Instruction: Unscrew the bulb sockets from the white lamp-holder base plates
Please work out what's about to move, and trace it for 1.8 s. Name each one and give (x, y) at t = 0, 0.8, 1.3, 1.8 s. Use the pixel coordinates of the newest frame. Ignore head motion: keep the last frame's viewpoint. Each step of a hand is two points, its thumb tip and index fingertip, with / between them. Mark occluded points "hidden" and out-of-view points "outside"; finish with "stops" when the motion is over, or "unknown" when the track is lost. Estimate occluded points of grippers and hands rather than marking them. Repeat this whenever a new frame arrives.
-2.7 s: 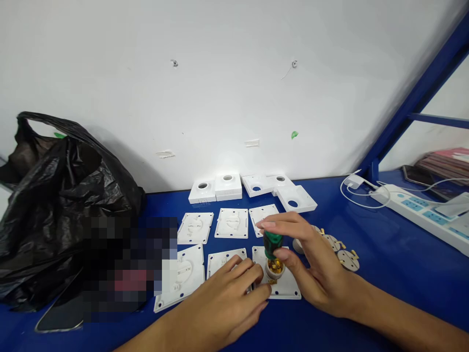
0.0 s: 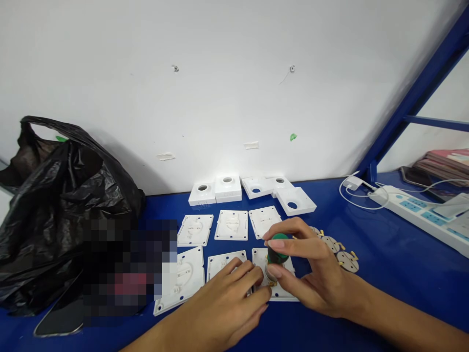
right hand: (276, 265)/(268, 249) (275, 272)/(266, 259) (275, 272)/(264, 260) (275, 273)/(268, 264)

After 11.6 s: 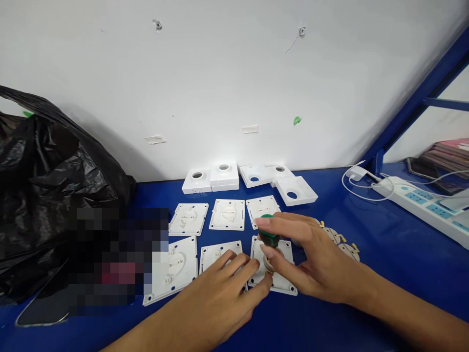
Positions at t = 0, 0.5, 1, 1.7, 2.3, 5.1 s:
green and black screwdriver: (269, 234) (276, 224) (276, 230) (279, 226) (281, 216) (285, 219)
right hand: (268, 248)/(252, 229) (272, 234)/(265, 202) (270, 241)/(264, 215) (274, 237)/(273, 205) (274, 227)/(279, 190) (269, 228)/(276, 201)

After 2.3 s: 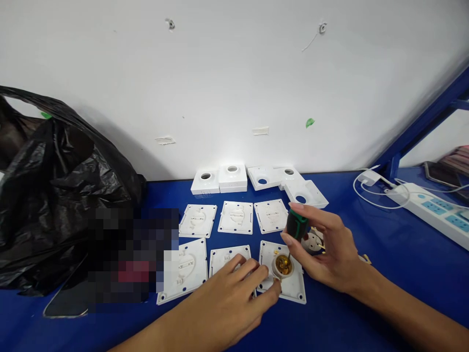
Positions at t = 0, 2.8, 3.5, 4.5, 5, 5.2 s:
green and black screwdriver: (295, 228) (301, 233) (296, 241) (302, 236) (319, 242) (316, 241)
right hand: (286, 236)/(297, 204) (283, 239)/(294, 216) (281, 258)/(282, 224) (291, 242)/(290, 223) (292, 253)/(302, 239) (295, 253)/(301, 236)

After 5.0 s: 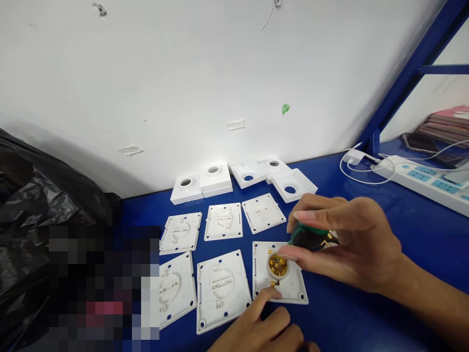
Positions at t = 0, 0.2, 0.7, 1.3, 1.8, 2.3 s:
left hand: (299, 328)/(299, 349) (301, 326)/(297, 350) (297, 328)/outside (298, 330)/outside (300, 326)/(294, 350) (300, 330)/(304, 348)
right hand: (277, 257)/(285, 238) (281, 256)/(281, 235) (286, 250)/(294, 231) (285, 254)/(294, 242) (285, 261)/(297, 255) (287, 261)/(289, 248)

